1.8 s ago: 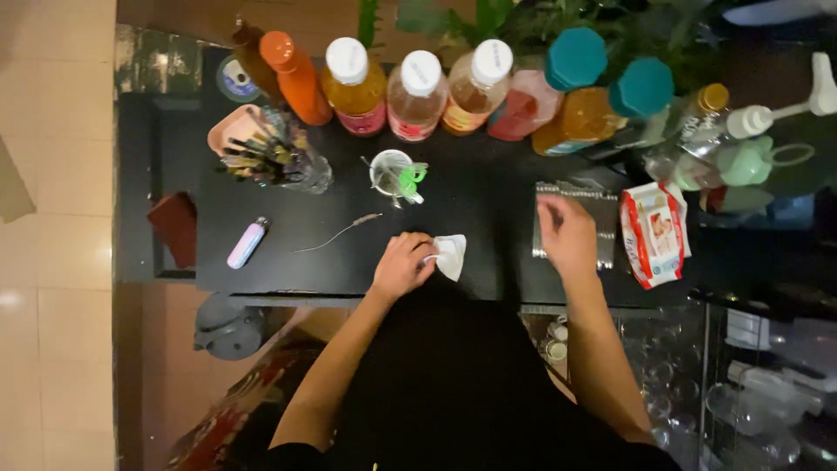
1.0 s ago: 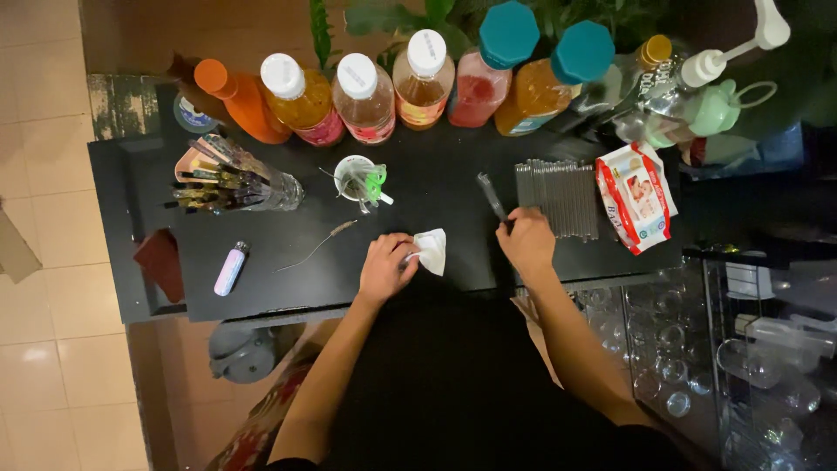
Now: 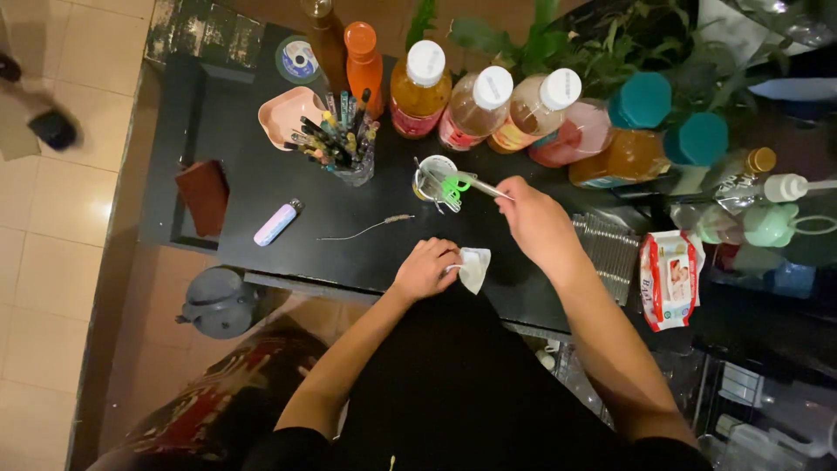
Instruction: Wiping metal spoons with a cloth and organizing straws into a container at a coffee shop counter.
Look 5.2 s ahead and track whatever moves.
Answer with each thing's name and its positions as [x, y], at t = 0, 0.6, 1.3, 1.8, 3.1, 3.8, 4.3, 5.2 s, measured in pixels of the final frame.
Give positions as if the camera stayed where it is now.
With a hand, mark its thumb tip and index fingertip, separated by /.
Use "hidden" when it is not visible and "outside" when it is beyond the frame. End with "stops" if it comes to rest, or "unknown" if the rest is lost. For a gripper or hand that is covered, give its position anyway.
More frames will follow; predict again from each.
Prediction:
bunch of clear straws: hidden hidden [569, 246] [559, 237] [440, 184] hidden hidden hidden
bunch of clear straws: hidden hidden hidden hidden hidden [563, 242] [538, 227] [436, 191]
right hand: [500, 197]/[505, 188] [497, 224]/[496, 208] [560, 268]/[570, 266] [559, 261]/[566, 261] [464, 196]/[463, 177] [552, 265]/[571, 248] [545, 253]/[549, 232] [462, 199]/[456, 171]

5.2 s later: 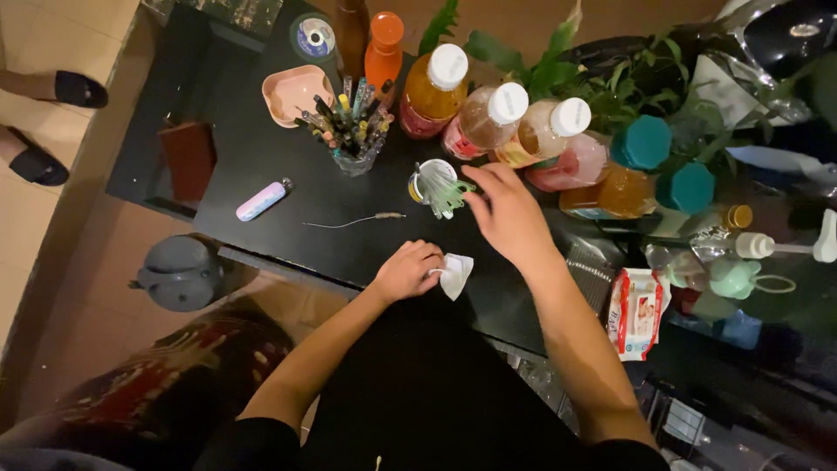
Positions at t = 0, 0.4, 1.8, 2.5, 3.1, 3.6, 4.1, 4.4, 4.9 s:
bunch of clear straws: hidden hidden [542, 250] [451, 182] hidden hidden hidden hidden hidden
bunch of clear straws: hidden hidden hidden hidden hidden [582, 279] [574, 278] [547, 267] [470, 313]
left hand: [439, 278]/[441, 269] [441, 279]/[445, 271] [441, 275]/[445, 265] [440, 276]/[441, 270] [440, 278]/[441, 272] [453, 283]/[458, 276] [453, 284]/[458, 277] [453, 281]/[456, 274] [447, 282]/[450, 274]
right hand: [467, 203]/[465, 175] [549, 277]/[551, 268] [548, 275]/[550, 264] [480, 189]/[468, 173] [503, 214]/[506, 188] [562, 300]/[579, 286] [557, 303]/[567, 278] [540, 292]/[556, 270] [479, 334]/[473, 333]

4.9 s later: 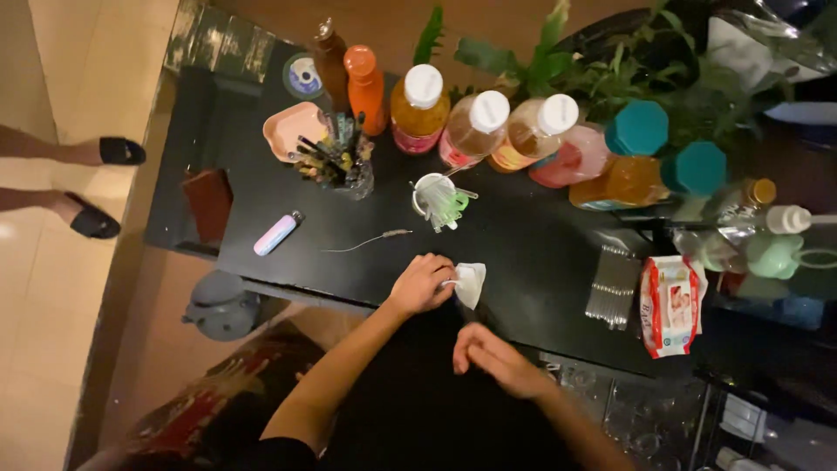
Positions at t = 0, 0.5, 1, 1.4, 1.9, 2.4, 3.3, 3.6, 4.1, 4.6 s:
bunch of clear straws: [468, 315] [446, 199] [432, 194] [457, 178] [460, 178] hidden hidden hidden hidden hidden
bunch of clear straws: hidden hidden hidden hidden hidden hidden [541, 229] [458, 198] [432, 202] hidden
right hand: [480, 335]/[474, 335] [475, 222]/[478, 201] [436, 199]/[447, 182] [483, 168]/[492, 172] [500, 191]/[496, 179] [573, 303]/[607, 298] [543, 264]/[541, 252] [501, 227]/[479, 193] [473, 215]/[451, 185] [580, 297]/[588, 291]

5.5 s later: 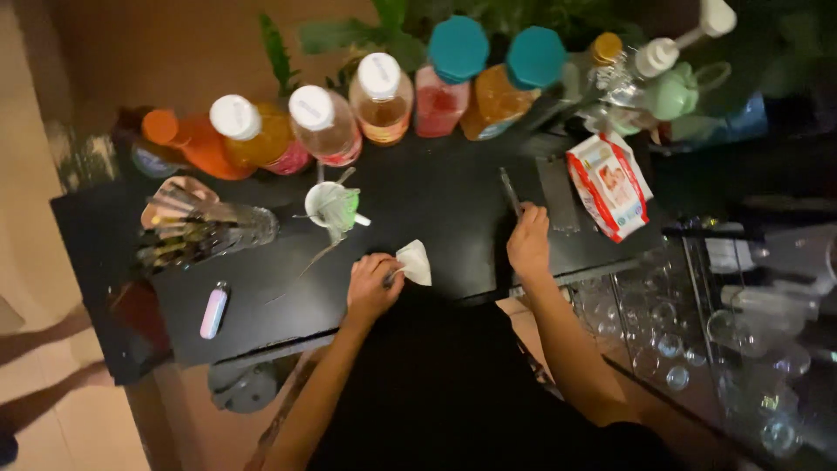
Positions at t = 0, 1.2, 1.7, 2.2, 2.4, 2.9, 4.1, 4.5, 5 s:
bunch of clear straws: [513, 198] [310, 213] [317, 216] hidden hidden hidden hidden hidden hidden
bunch of clear straws: hidden hidden hidden hidden hidden [553, 197] [336, 204] [308, 204] [307, 213]
right hand: [524, 224]/[525, 205] [332, 224]/[317, 188] [338, 217]/[335, 207] [336, 225]/[325, 220] [372, 241]/[361, 221] [537, 235]/[557, 214] [373, 213]/[373, 195] [338, 219]/[334, 196] [308, 215]/[314, 198]

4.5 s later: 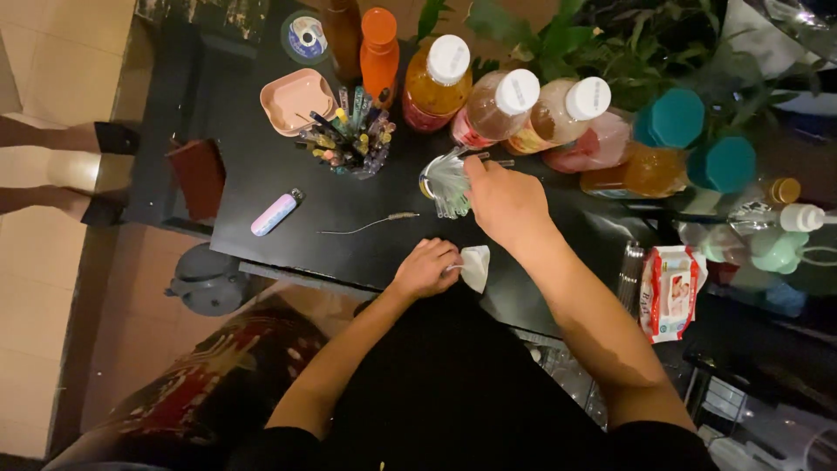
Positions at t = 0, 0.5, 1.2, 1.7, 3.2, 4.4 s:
bunch of clear straws: hidden hidden hidden [626, 274] [470, 169] [471, 175]
right hand: [468, 194]/[477, 172] [437, 173]/[453, 162] [573, 268]/[585, 255] [608, 299]/[626, 302] [502, 196]/[502, 186] [469, 175]/[484, 170]

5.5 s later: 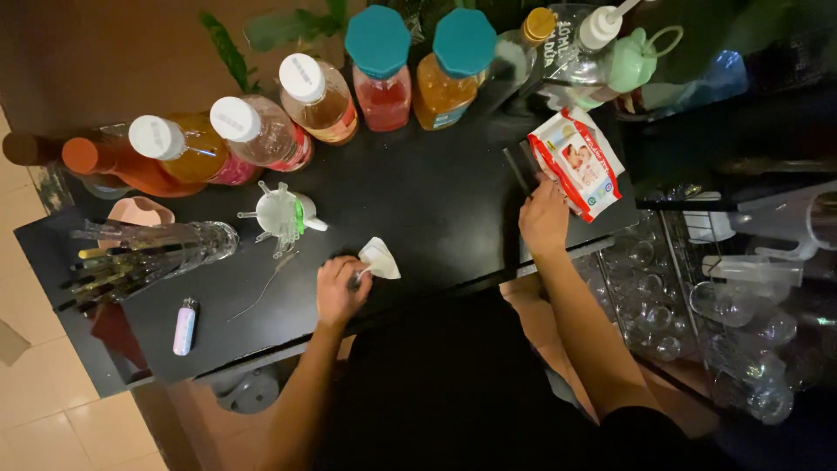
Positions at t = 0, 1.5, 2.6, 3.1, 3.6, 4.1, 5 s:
bunch of clear straws: [522, 174] [352, 301] [236, 227] [238, 235] hidden hidden hidden
red and white wet wipes pack: [577, 162] [577, 162] [577, 162] [577, 162] [577, 162] [577, 162] [593, 150]
left hand: [367, 273]/[365, 267] [357, 278]/[352, 271] [354, 282]/[348, 277] [352, 280]/[346, 276] [364, 277]/[358, 271] stops
right hand: [528, 201]/[537, 184] [366, 342]/[361, 348] [242, 227]/[223, 210] [239, 223]/[233, 218] [492, 212]/[486, 199] [558, 206]/[568, 185] [519, 169]/[526, 138]

